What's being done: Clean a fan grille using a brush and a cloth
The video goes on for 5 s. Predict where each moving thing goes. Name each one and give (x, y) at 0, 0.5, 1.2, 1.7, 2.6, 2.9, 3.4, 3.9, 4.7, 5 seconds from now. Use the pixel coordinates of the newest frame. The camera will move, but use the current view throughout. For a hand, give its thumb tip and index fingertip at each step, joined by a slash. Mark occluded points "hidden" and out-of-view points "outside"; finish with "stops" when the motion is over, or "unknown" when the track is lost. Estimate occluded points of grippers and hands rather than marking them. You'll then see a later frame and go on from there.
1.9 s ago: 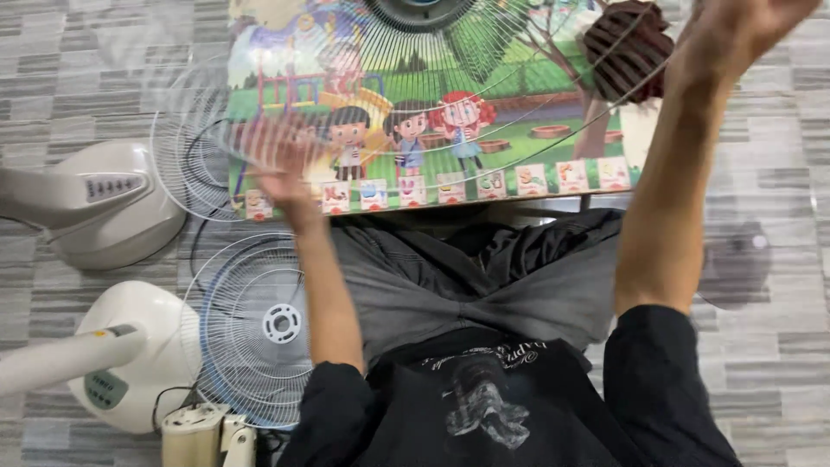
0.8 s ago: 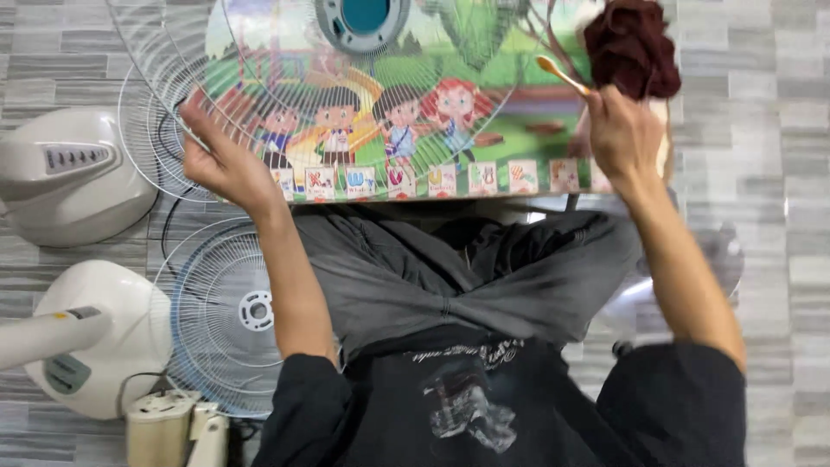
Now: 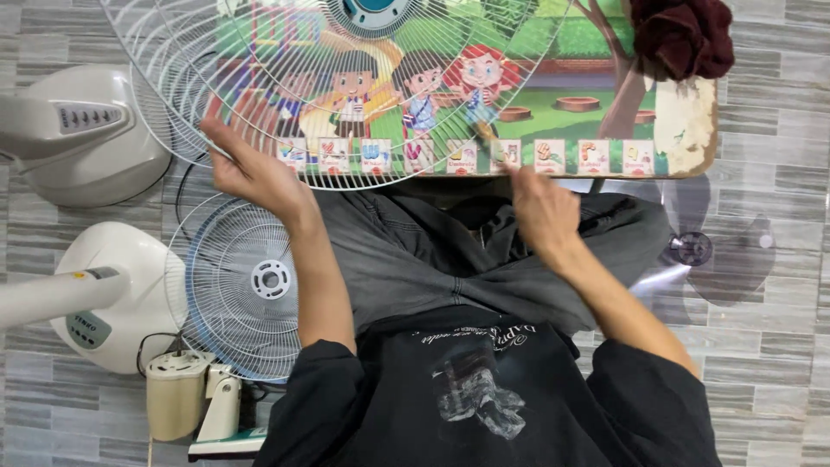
white wire fan grille with teal hub: (372, 8) (366, 43) (371, 49) (355, 54) outside (400, 7) (517, 76) (525, 63) (469, 88) (470, 105)
orange and white toothbrush: (501, 154) (388, 221) (401, 223) (418, 214) (325, 205) (345, 77) (699, 8) (737, 164) (628, 193) (595, 175)
left hand: (197, 116)/(227, 96) (243, 147)/(252, 125) (275, 162)/(276, 153) (249, 184)/(254, 160) (258, 200)/(298, 171) (299, 160)/(282, 149) (398, 244)/(385, 220) (425, 225)/(426, 216) (394, 214)/(410, 212) (401, 224)/(410, 221)
right hand: (513, 174)/(527, 185) (397, 241)/(412, 252) (407, 241)/(418, 254) (424, 233)/(432, 241) (340, 206)/(344, 208) (384, 95)/(375, 101) (756, 116)/outside (722, 200)/(711, 224) (592, 192)/(604, 201) (573, 195)/(568, 231)

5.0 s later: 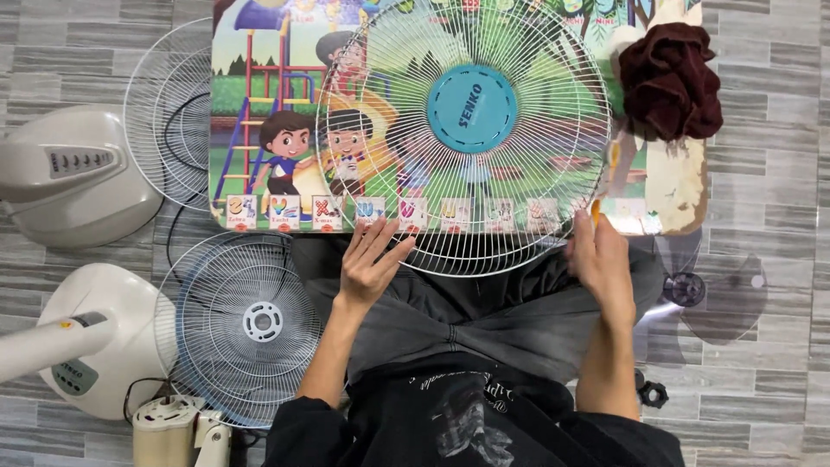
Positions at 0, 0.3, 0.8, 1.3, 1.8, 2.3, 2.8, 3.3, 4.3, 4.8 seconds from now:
white wire fan grille with teal hub: (472, 109) (468, 120) (461, 114) (457, 122) (460, 126) (461, 127) (459, 129) (459, 130) (416, 146) (420, 135)
orange and white toothbrush: (600, 192) (555, 186) (552, 146) (549, 152) (554, 148) (546, 150) (638, 100) (638, 169) (599, 112) (599, 112)
left hand: (403, 241)/(412, 238) (421, 256)/(415, 243) (505, 212)/(481, 150) (506, 208)/(482, 146) (508, 211)/(482, 148) (508, 213)/(482, 150) (496, 215)/(474, 164) (448, 325)/(453, 322) (342, 272)/(354, 280) (347, 267)/(364, 272)
right hand: (577, 213)/(571, 247) (567, 191)/(580, 213) (563, 163)/(584, 189) (560, 181)/(575, 206) (567, 176)/(592, 201) (563, 180)/(585, 203) (659, 119)/(658, 124) (637, 193)/(652, 188) unknown

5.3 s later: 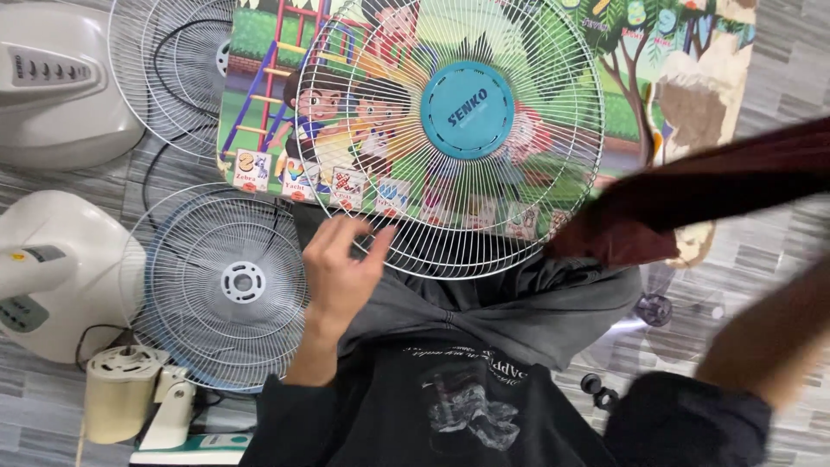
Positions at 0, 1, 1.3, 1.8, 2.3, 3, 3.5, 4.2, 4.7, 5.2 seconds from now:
white wire fan grille with teal hub: (468, 109) (473, 106) (476, 101) (475, 103) (475, 104) (479, 103) (479, 106) (478, 105) (479, 107) (487, 113)
dark maroon cloth: hidden (567, 106) (555, 118) (566, 125) (569, 118) (591, 121) (565, 119) (564, 93) (564, 100) (614, 159)
left hand: (393, 226)/(372, 234) (468, 191)/(405, 118) (466, 191)/(406, 118) (466, 189)/(404, 116) (469, 191)/(405, 116) (466, 190)/(405, 118) (462, 194)/(408, 121) (471, 192)/(410, 119) stops

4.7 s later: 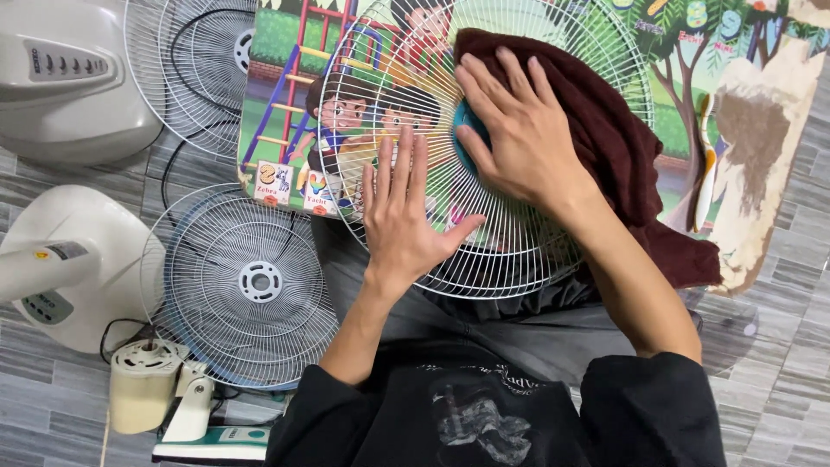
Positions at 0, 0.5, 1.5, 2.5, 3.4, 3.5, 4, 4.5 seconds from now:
dark maroon cloth: (602, 145) (645, 201) (655, 182) (650, 183) (644, 182) (643, 182) (645, 187) (650, 191)
right hand: (463, 130)/(467, 71) (698, 165)/(724, 139) (564, 173)/(560, 157) (574, 185)/(565, 164) (579, 185)/(566, 167) (572, 180)/(560, 164) (576, 181)/(565, 165) (563, 172)/(558, 156)

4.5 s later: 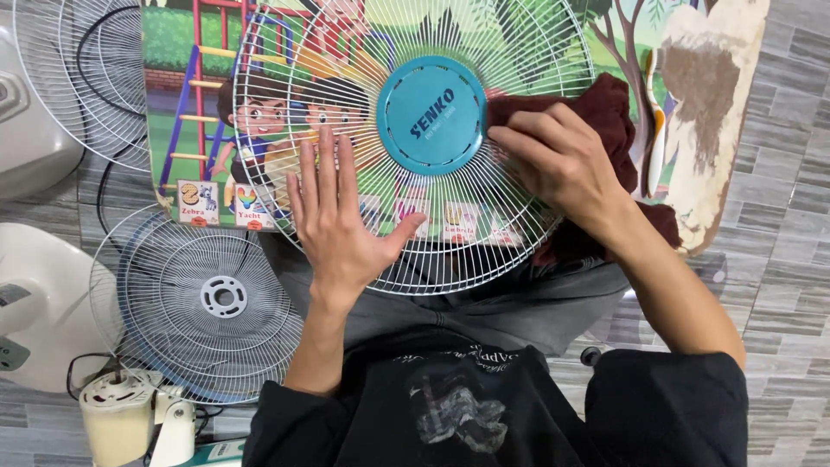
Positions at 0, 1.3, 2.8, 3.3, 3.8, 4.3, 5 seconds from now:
white wire fan grille with teal hub: (432, 115) (433, 110) (431, 99) stops
dark maroon cloth: (599, 153) (605, 162) (618, 158) (617, 158) (624, 162) (608, 146) (619, 150)
left hand: (428, 211)/(345, 141) (428, 207)/(344, 137) (427, 197)/(344, 126) stops
right hand: (507, 144)/(495, 128) (494, 127)/(487, 112) (487, 130)/(478, 110) (493, 126)/(484, 110) (567, 152)/(585, 111) (506, 147)/(491, 122) (530, 160)/(515, 122)

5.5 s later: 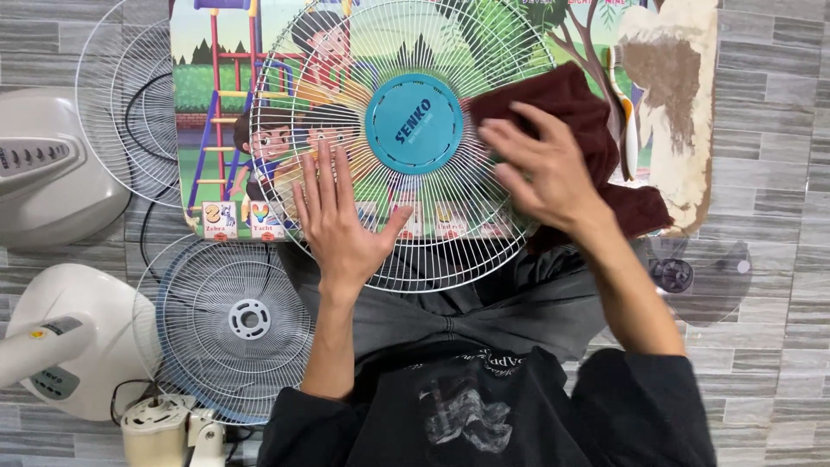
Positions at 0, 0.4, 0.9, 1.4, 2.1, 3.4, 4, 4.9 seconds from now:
dark maroon cloth: (578, 145) (592, 146) (580, 139) (589, 134) (605, 147) (602, 145) (595, 133) (593, 137)
right hand: (497, 164)/(484, 131) (524, 154)/(525, 124) (484, 137)/(473, 109) (498, 128)/(485, 112) (536, 133)/(528, 114) (525, 100)/(527, 97) (494, 106)/(489, 101) (491, 103)/(486, 96)

